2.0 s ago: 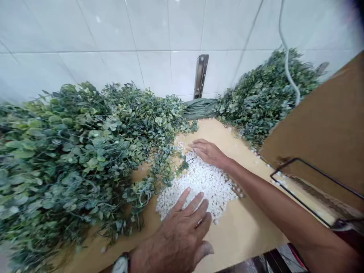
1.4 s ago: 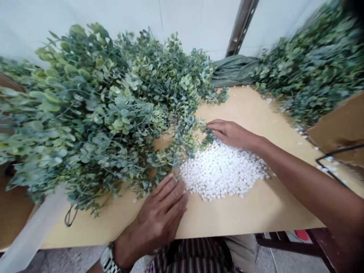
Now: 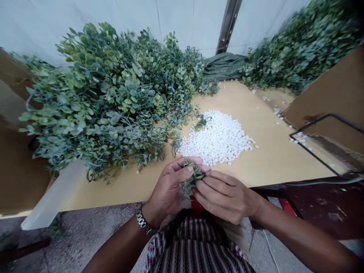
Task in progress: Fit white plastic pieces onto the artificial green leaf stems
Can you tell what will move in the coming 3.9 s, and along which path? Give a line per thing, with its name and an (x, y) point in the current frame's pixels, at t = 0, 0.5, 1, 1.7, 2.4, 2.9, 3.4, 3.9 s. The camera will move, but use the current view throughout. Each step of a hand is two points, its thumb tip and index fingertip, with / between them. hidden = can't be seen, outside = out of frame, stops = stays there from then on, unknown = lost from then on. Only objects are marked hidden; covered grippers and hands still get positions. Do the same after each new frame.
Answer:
green artificial leaf sprig: (192, 177) (197, 177) (199, 178) (199, 175) (207, 174) stops
small white plastic piece: hidden hidden hidden (252, 145) (228, 169) (222, 172) stops
left hand: (198, 171)/(200, 161) (210, 181)/(208, 177) (209, 179)/(209, 185) (207, 168)/(204, 173) (217, 171)/(215, 176) (216, 175)/(217, 179) (214, 175)/(217, 179) (213, 173)/(215, 178)
right hand: (205, 201)/(197, 199) (205, 205)/(198, 206) (216, 177)/(211, 176) (253, 148)/(248, 151) (229, 171)/(231, 171) (222, 174)/(224, 175) (221, 174)/(221, 174) (221, 173)/(221, 172)

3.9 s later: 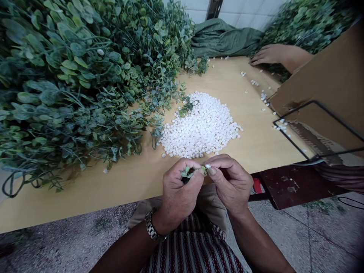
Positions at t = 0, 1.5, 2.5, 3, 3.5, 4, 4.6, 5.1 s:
small white plastic piece: (208, 166) (206, 168) (204, 167) (201, 166) (197, 165) (187, 159) (193, 162) (199, 167)
small white plastic piece: hidden hidden hidden hidden hidden hidden (242, 136) (211, 172)
right hand: (209, 168)/(209, 169) (207, 173)/(204, 170) (207, 173)/(205, 176) (210, 170)/(210, 175) (215, 172)/(214, 178) (249, 133)/(245, 134) (245, 138)/(243, 139) (210, 172)/(208, 174)

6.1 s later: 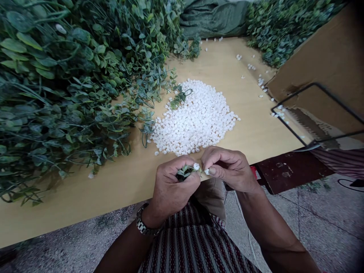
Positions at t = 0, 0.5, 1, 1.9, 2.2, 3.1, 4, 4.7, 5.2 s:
green artificial leaf sprig: (188, 172) (188, 172) (190, 172) (196, 177) (196, 176) (207, 184) (195, 171) (202, 175) (197, 167)
small white plastic piece: (196, 166) (197, 166) (198, 167) (205, 175) (204, 174) hidden hidden hidden hidden
small white plastic piece: hidden hidden hidden hidden hidden hidden (216, 143) (205, 159) (200, 147)
left hand: (194, 173)/(199, 179) (193, 172)/(198, 179) (195, 172)/(199, 179) (200, 176)/(205, 184) (198, 176)/(203, 185) (198, 184)/(214, 184) (194, 165)/(197, 173) (197, 166)/(198, 175) (193, 158)/(197, 160)
right hand: (208, 170)/(206, 174) (207, 172)/(205, 174) (205, 173)/(205, 175) (209, 177)/(210, 180) (206, 177)/(208, 179) (215, 184)/(214, 189) (218, 145)/(221, 146) (208, 160)/(210, 162) (203, 151)/(203, 153)

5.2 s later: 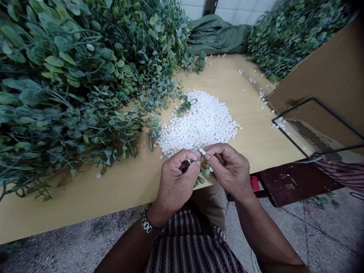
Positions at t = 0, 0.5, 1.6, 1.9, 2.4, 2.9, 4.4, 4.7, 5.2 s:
green artificial leaf sprig: (201, 171) (201, 173) (201, 171) (201, 172) (200, 175) (200, 174) (193, 179) (197, 182) (211, 243)
small white plastic piece: (204, 153) (204, 157) (203, 161) (203, 161) (201, 164) (200, 165) (193, 165) (196, 170) (215, 223)
left hand: (198, 163)/(201, 165) (195, 164)/(199, 169) (196, 167)/(199, 175) (196, 166)/(199, 176) (194, 166)/(199, 178) (195, 167)/(201, 179) (194, 167)/(193, 170) (195, 171)/(194, 174) (211, 227)/(216, 236)
right hand: (207, 157)/(207, 159) (207, 161)/(209, 162) (207, 164)/(207, 166) (207, 165)/(207, 167) (205, 168)/(204, 171) (206, 169)/(203, 172) (201, 159)/(198, 157) (205, 165)/(203, 166) (225, 200)/(220, 205)

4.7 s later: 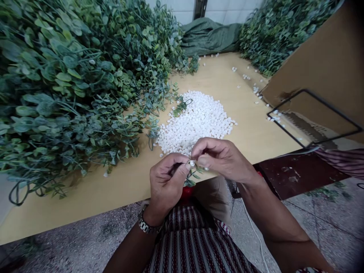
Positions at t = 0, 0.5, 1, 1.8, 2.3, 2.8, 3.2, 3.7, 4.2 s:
green artificial leaf sprig: (192, 174) (209, 230) hidden hidden hidden hidden hidden hidden hidden
green leaf sprig with looped stem: (152, 131) (152, 131) (152, 131) (152, 148) (166, 158) (169, 172) (173, 167) (179, 165) (184, 163)
small white plastic piece: (192, 163) (213, 212) hidden hidden hidden hidden hidden hidden hidden
small white plastic piece: hidden hidden hidden hidden hidden hidden (213, 146) (216, 148) (220, 151)
left hand: (190, 164)/(190, 167) (210, 216)/(214, 223) (210, 227)/(205, 229) (112, 152)/(146, 164) (163, 168)/(160, 156) (178, 167)/(177, 170) (185, 164)/(182, 164) unknown
right hand: (197, 158)/(197, 160) (220, 190)/(215, 194) (167, 134)/(155, 138) (173, 140)/(143, 148) (182, 156)/(174, 150) (197, 166)/(191, 166) (223, 146)/(217, 146) (216, 150)/(212, 153) (216, 151)/(217, 152)

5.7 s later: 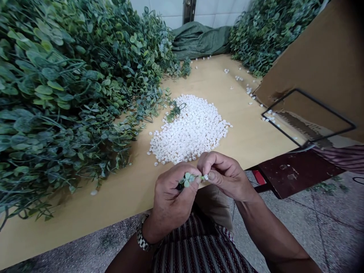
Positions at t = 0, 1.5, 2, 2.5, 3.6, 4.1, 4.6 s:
green leaf sprig with looped stem: (190, 180) (197, 179) (191, 179) (195, 180) (192, 177) (185, 174) (186, 181)
small white plastic piece: (206, 177) (212, 169) (199, 169) (199, 160) (206, 169) (210, 177) (202, 199)
left hand: (199, 177)/(205, 182) (202, 186)/(197, 176) (197, 178)/(194, 179) (193, 175)/(191, 175) (197, 178)/(199, 180) (186, 170)/(182, 173) (189, 171)/(188, 177)
right hand: (207, 175)/(206, 177) (203, 177)/(200, 172) (198, 177)/(200, 180) (203, 173)/(203, 178) (201, 173)/(204, 175) (206, 179)/(207, 181) (216, 150)/(210, 149)

